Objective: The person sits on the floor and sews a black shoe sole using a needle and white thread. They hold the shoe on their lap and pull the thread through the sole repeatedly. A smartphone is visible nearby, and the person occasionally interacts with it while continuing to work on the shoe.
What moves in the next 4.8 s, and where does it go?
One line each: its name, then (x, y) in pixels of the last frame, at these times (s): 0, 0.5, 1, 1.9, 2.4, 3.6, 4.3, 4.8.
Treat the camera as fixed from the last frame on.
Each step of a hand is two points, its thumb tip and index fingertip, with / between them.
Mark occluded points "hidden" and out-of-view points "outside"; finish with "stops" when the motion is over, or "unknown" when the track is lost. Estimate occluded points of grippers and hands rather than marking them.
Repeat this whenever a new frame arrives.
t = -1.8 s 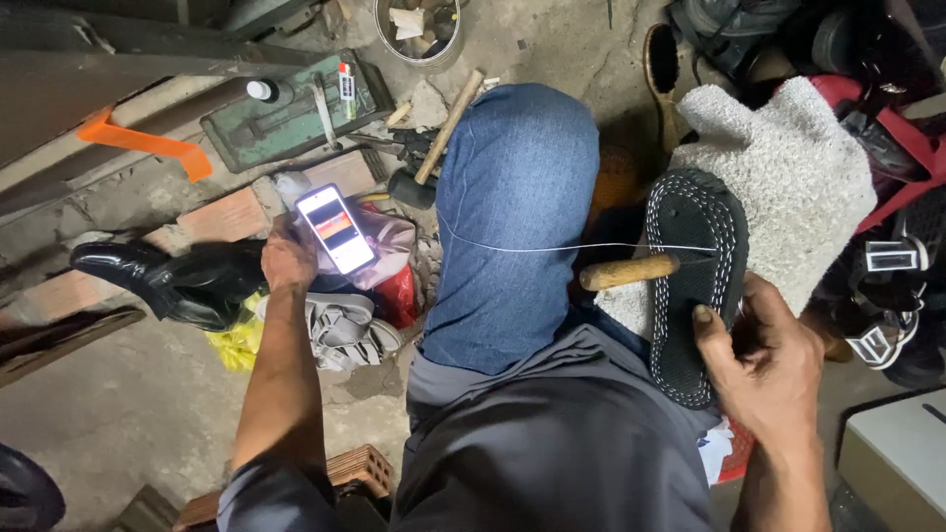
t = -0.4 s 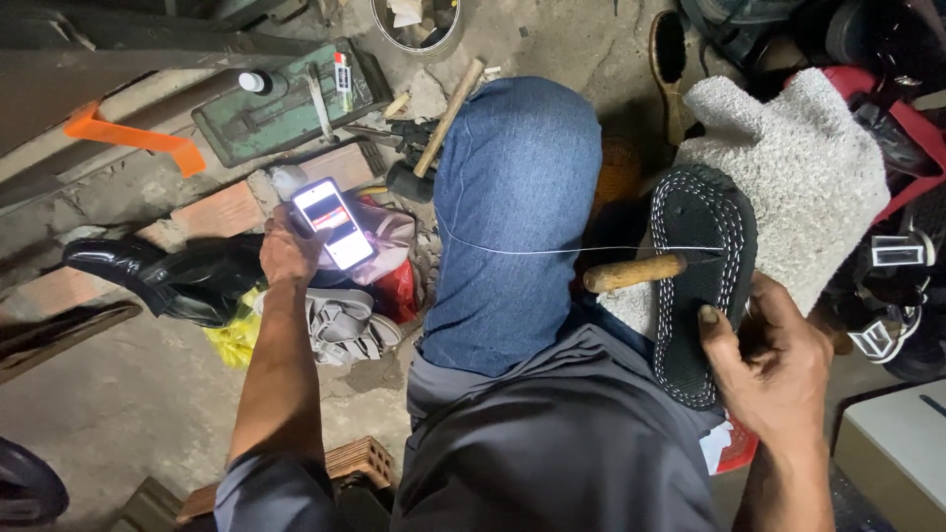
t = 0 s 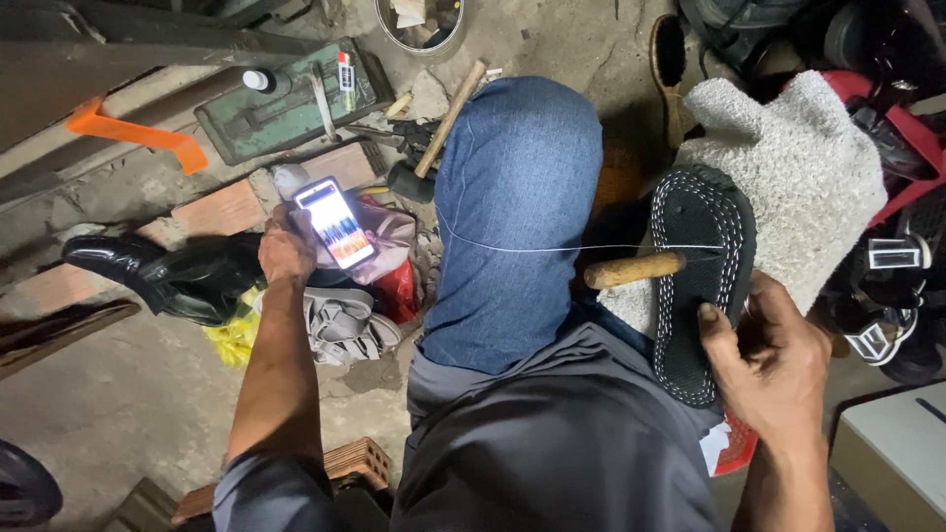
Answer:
black shoe sole with white stitching: (701, 282) (701, 282) (700, 281) (702, 280) (701, 279) (689, 282) (658, 311) (657, 315)
wooden-handled sewing awl: (639, 269) (638, 269) (638, 269) (639, 268) (639, 266) (607, 272) stops
white thread: (573, 248) (573, 246) (574, 246) (574, 246) (572, 244) (632, 217) (647, 242) (657, 260)
left hand: (301, 208)/(296, 208) (301, 214)/(294, 207) (298, 216)/(294, 206) (316, 219)/(293, 205) (327, 237)/(293, 204) (558, 301)/(573, 300) (610, 283)/(634, 268) (607, 279)/(632, 268)

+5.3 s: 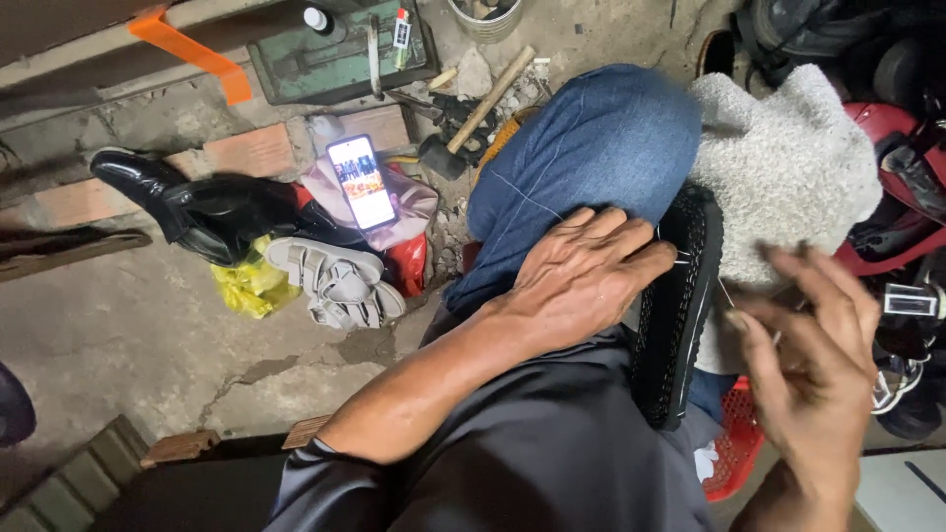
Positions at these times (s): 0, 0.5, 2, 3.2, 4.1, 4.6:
wooden-handled sewing awl: (630, 259) (640, 262) (580, 264) (631, 304) (639, 311) (622, 318)
white thread: (724, 291) (728, 262) (666, 263) (669, 260) (676, 261) (670, 272)
left hand: (636, 264)/(658, 260) (638, 262)/(661, 265) (675, 306)/(584, 259) (658, 303)/(670, 295) (678, 320)/(676, 321) (668, 310)/(633, 312)
right hand: (738, 317)/(737, 303) (727, 287)/(733, 260) (724, 308)/(774, 239) (672, 340)/(727, 267) (678, 338)/(715, 278) (673, 340)/(713, 276)

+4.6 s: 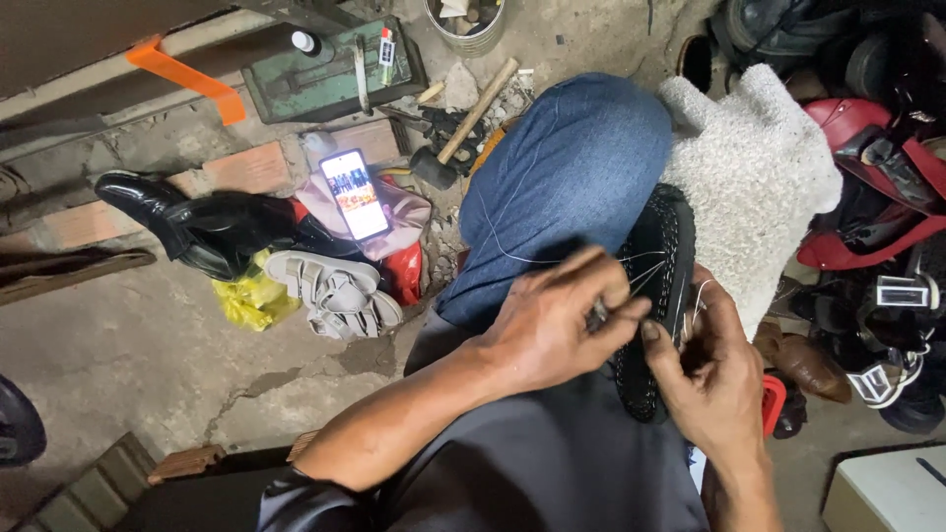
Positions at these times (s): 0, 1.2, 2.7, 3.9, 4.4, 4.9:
wooden-handled sewing awl: (597, 312) (612, 287) (602, 297) (390, 214) (312, 213) (309, 203)
white thread: (645, 266) (654, 260) (655, 261) (579, 246) (572, 245) (570, 247)
left hand: (640, 302)/(607, 305) (633, 299)/(633, 289) (599, 298)/(634, 274) (418, 203)/(427, 189) (336, 200)/(305, 175) (330, 180)/(307, 181)
right hand: (653, 333)/(690, 270) (695, 288)/(766, 236) (724, 283)/(736, 280) (645, 360)/(706, 285) (643, 343)/(688, 275) (638, 341)/(684, 272)

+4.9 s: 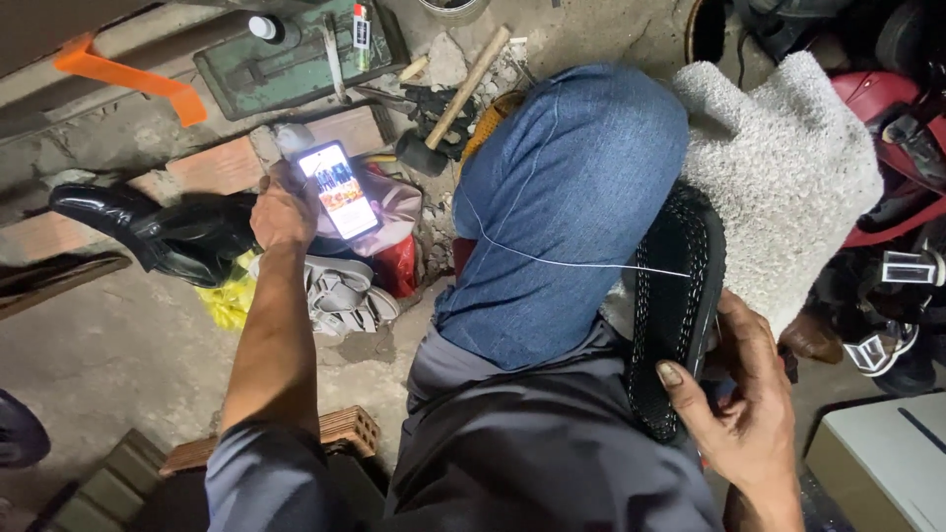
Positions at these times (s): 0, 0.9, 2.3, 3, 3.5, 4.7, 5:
black shoe sole with white stitching: (676, 309) (674, 311) (678, 309) (677, 308) (678, 307) (691, 305) (707, 313)
wooden-handled sewing awl: (293, 202) (298, 203) (295, 202) (297, 200) (297, 199) (322, 235) (395, 232)
white thread: (591, 265) (593, 266) (595, 265) (597, 264) (597, 263) (605, 259) (618, 259)
left hand: (314, 176)/(287, 178) (317, 175)/(287, 189) (320, 178)/(283, 190) (316, 177)/(293, 174) (316, 180)/(289, 185) (337, 216)/(330, 212) (408, 229)/(408, 206)
right hand: (670, 370)/(719, 294) (668, 368)/(715, 292) (671, 367)/(716, 291) (672, 365)/(719, 291) (673, 366)/(720, 291) (697, 351)/(735, 286) (730, 360)/(761, 295)

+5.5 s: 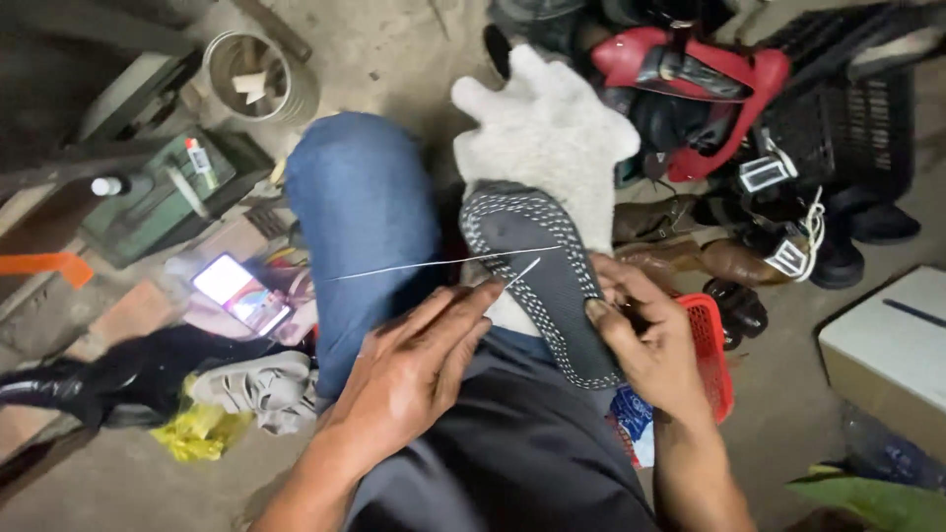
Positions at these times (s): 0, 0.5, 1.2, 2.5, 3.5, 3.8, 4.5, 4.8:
black shoe sole with white stitching: (544, 284) (544, 285) (542, 287) (472, 303) (472, 303) (467, 304) (481, 302) (487, 299)
wooden-handled sewing awl: (476, 304) (503, 289) (491, 290) (410, 282) (301, 322) (351, 323) (417, 327) (432, 298)
white thread: (451, 262) (453, 262) (443, 260) (475, 255) (408, 272) (405, 267) (448, 278) (462, 246)
left hand: (473, 332)/(494, 284) (504, 313)/(538, 269) (491, 320)/(525, 271) (428, 280)/(442, 259) (378, 313)/(319, 318) (393, 311)/(384, 337) (434, 310)/(420, 325) (454, 283)/(453, 271)
right hand: (590, 305)/(582, 263) (589, 304)/(581, 271) (580, 307)/(574, 271) (518, 316)/(514, 312) (503, 304)/(494, 264) (607, 362)/(611, 370) (487, 345)/(495, 256) (495, 342)/(507, 260)

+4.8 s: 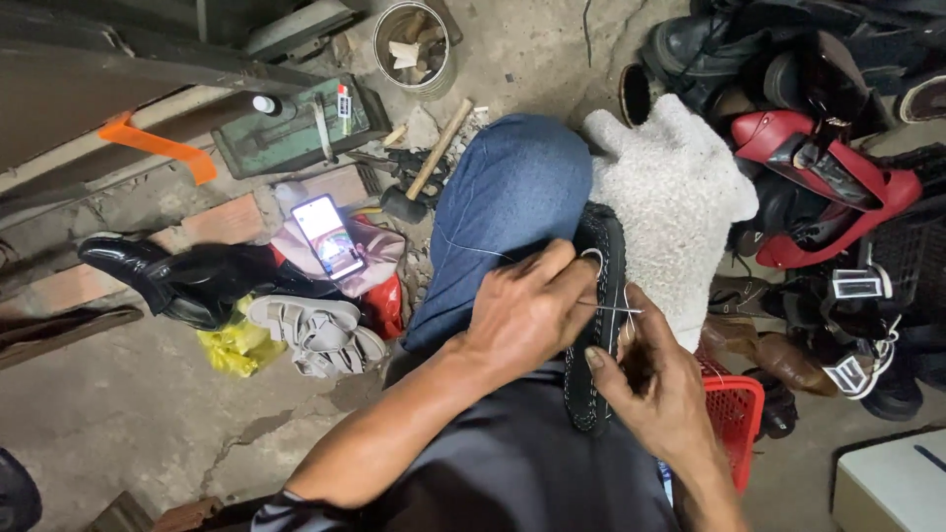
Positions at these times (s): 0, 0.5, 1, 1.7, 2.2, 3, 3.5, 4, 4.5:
black shoe sole with white stitching: (596, 316) (586, 318) (591, 321) (650, 310) (681, 291) (677, 302) (682, 307) (639, 313) (581, 307)
wooden-handled sewing awl: (556, 299) (263, 297) (544, 333) (561, 315) (579, 307) (630, 291) (623, 291) (575, 259) (545, 245)
white thread: (594, 260) (564, 274) (589, 285) (611, 283) (633, 269) (492, 270) (488, 268) (543, 260) (604, 250)
left hand: (580, 292)/(588, 281) (301, 283)/(284, 302) (546, 323)/(577, 286) (580, 316)/(603, 279) (554, 333)/(586, 310) (615, 314)/(661, 283) (604, 316)/(656, 279) (578, 277)/(623, 258) (562, 255)/(568, 249)
right hand: (594, 358)/(625, 287) (722, 320)/(713, 331) (626, 325)/(622, 288) (669, 396)/(677, 380) (725, 346)/(739, 323) (741, 352)/(742, 333) (727, 360)/(731, 333) (631, 372)/(688, 320) (760, 276)/(809, 259)

